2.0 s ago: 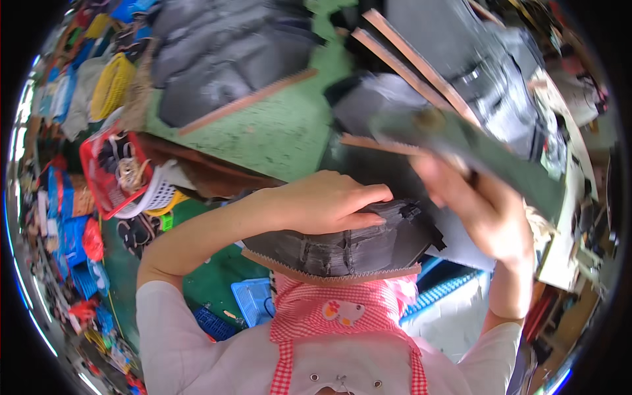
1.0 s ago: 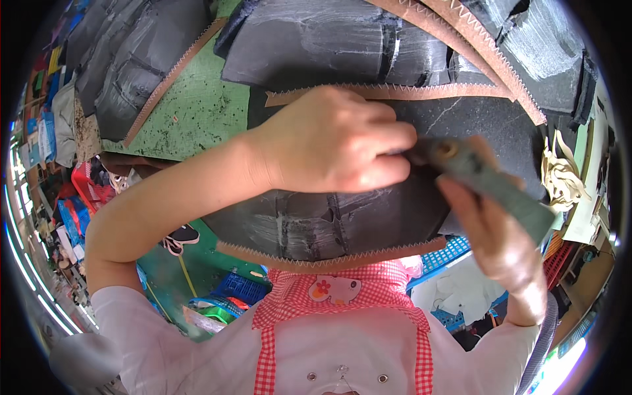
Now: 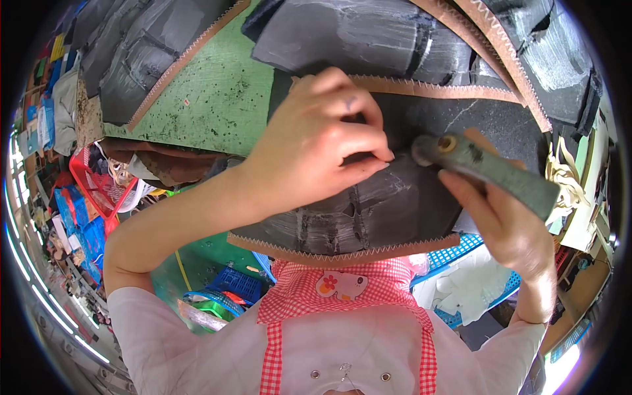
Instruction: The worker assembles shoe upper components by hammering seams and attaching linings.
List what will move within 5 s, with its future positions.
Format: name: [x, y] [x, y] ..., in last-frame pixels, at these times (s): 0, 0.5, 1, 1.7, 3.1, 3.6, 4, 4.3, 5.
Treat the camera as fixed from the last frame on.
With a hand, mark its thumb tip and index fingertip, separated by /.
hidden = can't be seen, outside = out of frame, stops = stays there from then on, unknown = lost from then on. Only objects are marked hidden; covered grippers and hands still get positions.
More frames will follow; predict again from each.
metal hammer: [484, 168] [444, 210] [469, 185] [420, 204] [409, 174] [556, 193] [504, 191] [509, 186] [487, 190]
black shoe upper with brown trim: [341, 209] [333, 212] [328, 210] [324, 212] [323, 212] [387, 216] [419, 211] [421, 211] [415, 214]
left hand: [369, 160]/[383, 145] [361, 165]/[373, 153] [338, 165]/[346, 159] [316, 156]/[323, 145] [296, 176]/[296, 169] [385, 168]/[388, 157] [385, 165]/[395, 158] [377, 175]/[395, 169] [367, 183]/[378, 174]
right hand: [454, 187]/[444, 148] [430, 195]/[423, 167] [417, 193]/[414, 164] [397, 198]/[395, 178] [367, 181]/[354, 161] [509, 197]/[506, 175] [474, 197]/[480, 174] [467, 192]/[477, 159] [448, 194]/[441, 164]

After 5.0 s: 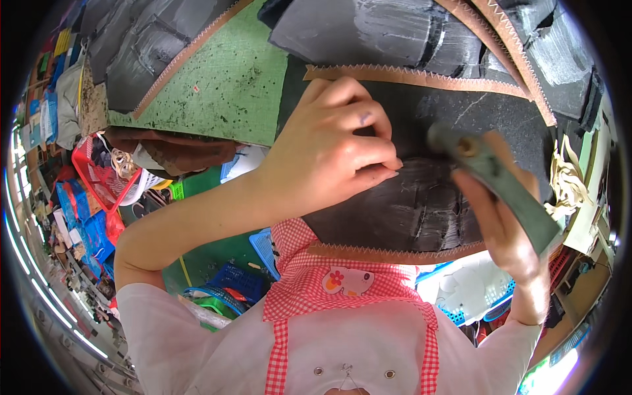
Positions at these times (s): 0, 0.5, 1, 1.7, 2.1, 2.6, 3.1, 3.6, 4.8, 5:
metal hammer: [497, 181] [468, 182] [428, 225] [435, 189] [421, 203] [401, 216] hidden hidden [508, 221] [489, 237]
black shoe upper with brown trim: [425, 205] [422, 212] [401, 220] [389, 218] [377, 218] [389, 220] [508, 23] [182, 42] [180, 55] [180, 55]
black shoe upper with brown trim: hidden hidden hidden hidden hidden hidden hidden outside [345, 211] [362, 202]
left hand: [377, 174]/[389, 164] [360, 170]/[364, 160] [344, 173]/[356, 165] [323, 180]/[327, 171] [322, 181]/[321, 169] [339, 181]/[337, 171] outside [184, 14]/[170, 8] [373, 176]/[375, 155] [408, 159]/[425, 135]
right hand: [459, 185]/[452, 154] [433, 200]/[435, 179] [409, 220]/[409, 200] [399, 203]/[397, 182] [390, 207]/[387, 182] [383, 201]/[388, 191] [582, 167]/[598, 183] unknown

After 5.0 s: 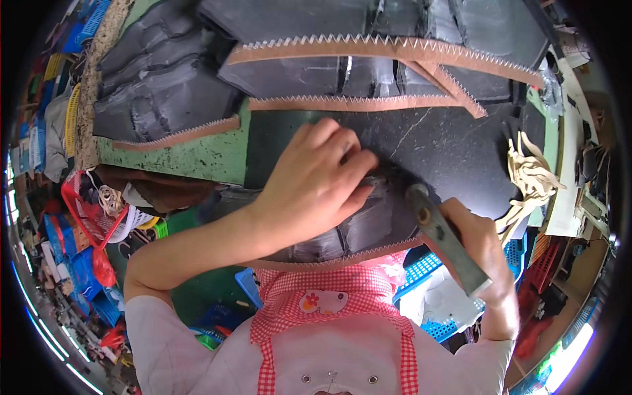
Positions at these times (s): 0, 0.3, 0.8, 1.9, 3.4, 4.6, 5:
metal hammer: [446, 240] [450, 235] [470, 174] [414, 223] [386, 212] [372, 209] [341, 231]
black shoe upper with brown trim: [326, 227] [313, 227] [311, 231] [317, 237] [318, 231] [321, 228] [318, 233]
left hand: [359, 185]/[370, 162] [371, 175]/[375, 161] [360, 182]/[375, 172] [328, 194]/[332, 183] [299, 202]/[307, 192] [285, 203]/[283, 202] [274, 203]/[274, 198]
right hand: [425, 237]/[436, 220] [422, 230]/[436, 218] [428, 192]/[431, 152] [400, 213]/[390, 201] [365, 197]/[362, 185] [350, 203]/[336, 181] [323, 218]/[321, 208]

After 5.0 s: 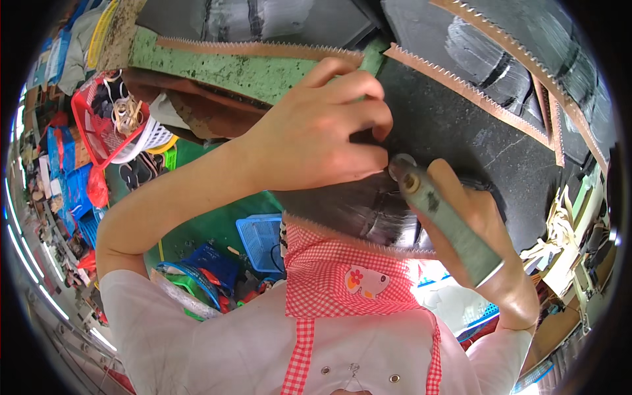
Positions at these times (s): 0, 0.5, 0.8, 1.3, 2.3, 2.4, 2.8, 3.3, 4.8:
metal hammer: [444, 219] [511, 224] [517, 224] [514, 222] [474, 230] [493, 201] [475, 219] [467, 207] hidden
black shoe upper with brown trim: [390, 209] [449, 213] [457, 217] [456, 217] [438, 219] [440, 219] [433, 221] [430, 216] hidden
left hand: [365, 165]/[373, 160] [448, 171]/[457, 162] [432, 174]/[451, 174] [426, 183]/[441, 176] [399, 166]/[411, 161] [392, 168]/[405, 165] [385, 171]/[397, 165] [369, 164]/[383, 150] unknown
right hand: [427, 200]/[430, 189] [490, 220]/[495, 204] [499, 211]/[508, 191] [482, 211]/[485, 186] [456, 214]/[460, 196] [463, 206]/[467, 187] [440, 216]/[442, 195] [434, 203]/[435, 192] unknown

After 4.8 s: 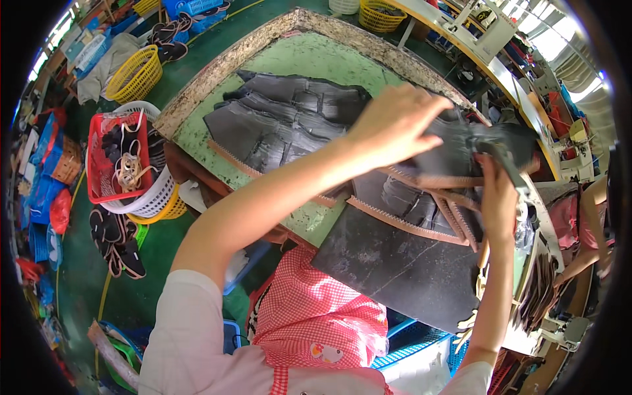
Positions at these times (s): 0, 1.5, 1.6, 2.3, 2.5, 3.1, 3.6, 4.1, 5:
metal hammer: [504, 163] [393, 298] [425, 308] [442, 304] [462, 292] [427, 304] [440, 283] [434, 279] [422, 286]
black shoe upper with brown trim: [464, 148] [274, 152] stops
black shoe upper with brown trim: hidden [323, 303] [347, 299] [361, 295] [362, 298] [357, 301] [358, 304] [359, 303] [354, 301]
left hand: [428, 135]/[433, 107] [358, 278]/[359, 271] [381, 281]/[385, 272] [393, 274]/[398, 269] [391, 275]/[397, 271] [383, 276]/[391, 272] [377, 286]/[384, 279] [369, 286]/[376, 279] [352, 281]/[360, 276]
right hand: [495, 160]/[495, 147] [388, 292]/[394, 270] [419, 306]/[423, 288] [422, 307]/[424, 299] [433, 290]/[438, 283] [418, 295]/[419, 286] [421, 289]/[422, 280] [415, 291]/[415, 282] [398, 293]/[401, 281]

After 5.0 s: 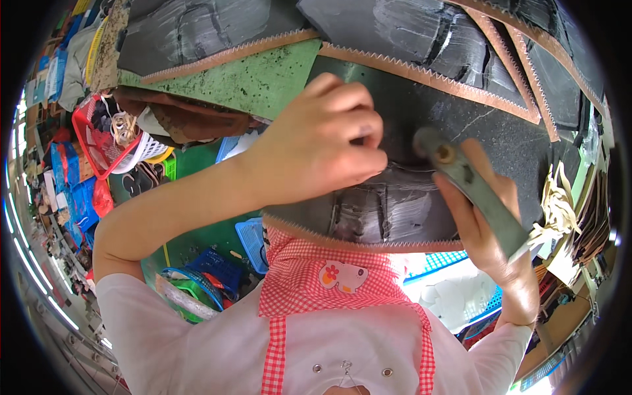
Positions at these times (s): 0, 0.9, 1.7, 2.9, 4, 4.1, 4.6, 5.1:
metal hammer: [474, 191] [481, 196] [518, 181] [487, 192] [447, 191] [436, 197] [418, 196] [422, 180]
black shoe upper with brown trim: [365, 205] [365, 209] [423, 199] [416, 198] [398, 202] [397, 202] [388, 202] [387, 200]
left hand: [362, 171]/[370, 164] [357, 176]/[360, 168] [413, 164]/[417, 156] [382, 164]/[396, 156] [348, 153]/[357, 147] [340, 151]/[347, 145] [334, 151]/[341, 138] [333, 156]/[328, 153]
right hand: [435, 196]/[439, 176] [448, 194]/[454, 174] [485, 177]/[491, 164] [453, 183]/[457, 164] [410, 191]/[412, 161] [403, 195]/[405, 167] [389, 189]/[389, 149] [390, 180]/[391, 158]

